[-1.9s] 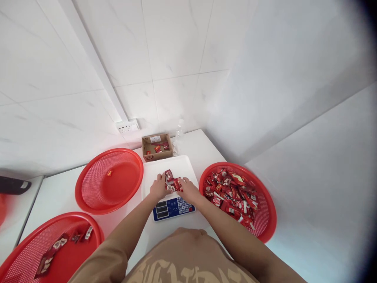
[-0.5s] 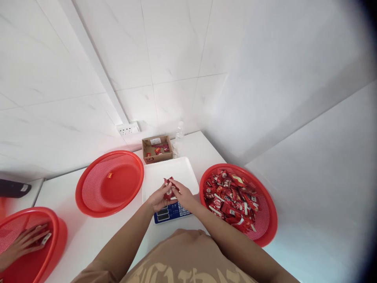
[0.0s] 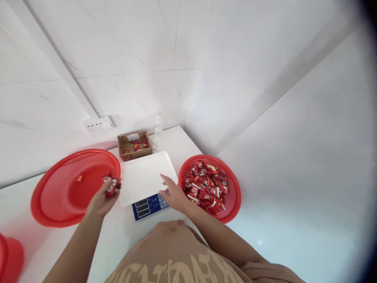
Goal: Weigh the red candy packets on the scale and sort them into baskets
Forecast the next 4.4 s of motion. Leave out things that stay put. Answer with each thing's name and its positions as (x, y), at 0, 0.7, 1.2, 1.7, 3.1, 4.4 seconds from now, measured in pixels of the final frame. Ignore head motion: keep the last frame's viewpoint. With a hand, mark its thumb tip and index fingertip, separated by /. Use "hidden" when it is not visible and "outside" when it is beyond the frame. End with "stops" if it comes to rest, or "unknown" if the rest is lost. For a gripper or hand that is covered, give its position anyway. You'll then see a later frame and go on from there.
bunch of red candy packets: (112, 186) (85, 186) stops
red candy packet with white emblem: hidden hidden hidden hidden (163, 187) (140, 182)
dark red candy packet with white emblem: hidden hidden hidden hidden (177, 187) (153, 174)
left hand: (120, 181)/(121, 179) (106, 181)/(112, 177) (129, 184)/(133, 180) (142, 189)/(145, 184) (168, 184)/(168, 183) (142, 183)/(143, 182)
right hand: (159, 195)/(156, 176) (197, 199)/(192, 195) (188, 191)/(188, 180) unknown

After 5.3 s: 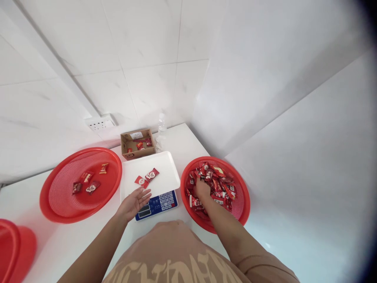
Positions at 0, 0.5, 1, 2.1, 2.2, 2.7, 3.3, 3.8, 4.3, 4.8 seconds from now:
square red packet with gold print: hidden hidden (181, 185) (139, 183) (140, 182) (143, 175) stops
flat red candy packet: hidden hidden hidden hidden hidden hidden hidden (199, 207) (181, 214) (170, 196)
left hand: (144, 189)/(145, 187) (148, 188)/(150, 187) (177, 187)/(180, 184) (141, 185)/(138, 179) (142, 185)/(137, 178) (146, 185)/(136, 171) (144, 183)/(138, 170) (158, 198)/(156, 187) (181, 210)/(181, 217) (165, 217)/(164, 214)
right hand: (195, 186)/(197, 177) (198, 183)/(200, 175) (190, 199)/(184, 187) (200, 190)/(197, 184) (200, 191)/(197, 184) (198, 197)/(196, 189) (201, 210)/(205, 195) (199, 209)/(201, 198) (180, 221)/(176, 205) (172, 201)/(171, 198)

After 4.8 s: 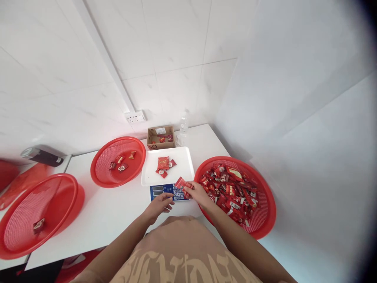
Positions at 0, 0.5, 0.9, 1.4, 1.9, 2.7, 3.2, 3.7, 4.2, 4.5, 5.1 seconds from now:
red plastic basket: (118, 162) (118, 162) (118, 162) (118, 162) (118, 162) (118, 162) (103, 170) (13, 192) stops
red plastic basket: (39, 215) (39, 215) (39, 215) (39, 215) (39, 215) (39, 215) (39, 215) (51, 180) (84, 162) (101, 162) (102, 163)
flat red candy packet: (183, 185) (170, 175) stops
left hand: (175, 198)/(174, 197) (154, 195)/(155, 194) (148, 199)/(151, 196) (142, 201)/(146, 198) (144, 201)/(148, 198) (152, 178)/(155, 169) (100, 183)/(86, 174) (87, 189)/(86, 179) (86, 187)/(97, 178) (81, 189)/(97, 182) (135, 172)/(138, 163)
right hand: (183, 187)/(182, 185) (196, 185)/(196, 178) (204, 195)/(206, 189) (204, 195)/(205, 189) (220, 198)/(220, 190) (205, 193)/(214, 187) (204, 194)/(209, 189) stops

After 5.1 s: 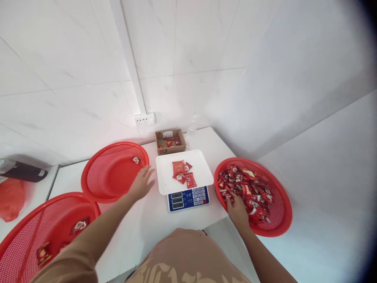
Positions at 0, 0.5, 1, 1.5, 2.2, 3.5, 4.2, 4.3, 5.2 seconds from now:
dark red candy packet with white emblem: (187, 167) (187, 167) (187, 167) (187, 167) (190, 167) (134, 168) stops
square red packet with gold print: (178, 167) (178, 165) (170, 159) (152, 162) (125, 166) stops
flat red candy packet: (190, 180) (188, 177) (172, 161) (158, 166) (139, 172) stops
left hand: (153, 179)/(153, 170) (192, 181)/(189, 168) (169, 161)/(170, 156) (141, 171)/(136, 161) (190, 169)/(188, 164) (167, 179)/(165, 170) (163, 188)/(162, 181) (165, 188)/(165, 182) (177, 180)/(168, 174)
right hand: (228, 197)/(230, 192) (229, 197)/(230, 192) (229, 197)/(229, 192) (228, 197)/(229, 192) (229, 198)/(228, 192) (232, 187)/(230, 185) (225, 184)/(223, 179) (230, 182)/(228, 179) (203, 179)/(206, 169)

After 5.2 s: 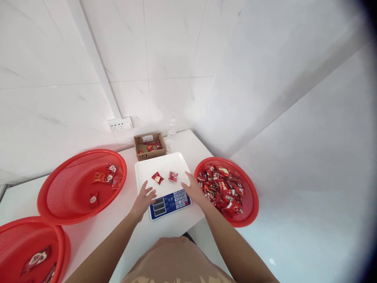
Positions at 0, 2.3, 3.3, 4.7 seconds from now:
small orange-red candy packet: hidden (187, 186) (168, 183) (167, 182)
small orange-red candy packet: hidden hidden (177, 187) (181, 180)
red packet with white stripe: hidden hidden (151, 214) (162, 227)
dark red snack packet: hidden (178, 195) (146, 203) (161, 215)
left hand: (156, 187)/(148, 181) (191, 202)/(183, 185) (148, 201)/(153, 206) (163, 211)/(167, 217)
right hand: (184, 182)/(186, 171) (182, 183)/(183, 181) (176, 186)/(179, 181) (203, 193)/(205, 186)

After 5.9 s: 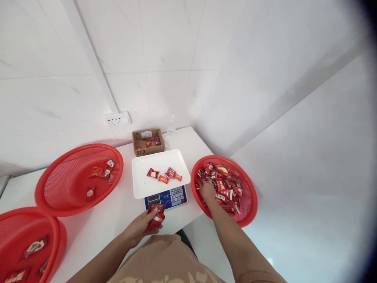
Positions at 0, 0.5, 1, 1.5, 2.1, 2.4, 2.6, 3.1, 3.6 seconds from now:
red packet with white stripe: (156, 221) (155, 222) (151, 222) (161, 222) (149, 206) (151, 191) (153, 188) (155, 184) (157, 182)
dark red snack packet: (156, 209) (155, 210) (149, 209) (158, 208) (172, 191) (175, 195) (176, 195) (188, 191) hidden
left hand: (158, 206)/(161, 213) (156, 209)/(160, 214) (151, 206)/(156, 213) (162, 205)/(167, 215) (154, 208)/(153, 202) (154, 190)/(154, 189) (155, 185)/(155, 186) (153, 192)/(149, 180) (158, 197)/(159, 188)
right hand: (201, 182)/(200, 182) (194, 174)/(193, 179) (190, 174)/(188, 178) (163, 208)/(160, 207) (172, 190)/(173, 192) (176, 194)/(176, 196) (177, 195)/(177, 196) (190, 193)/(189, 192) (187, 184)/(186, 178)

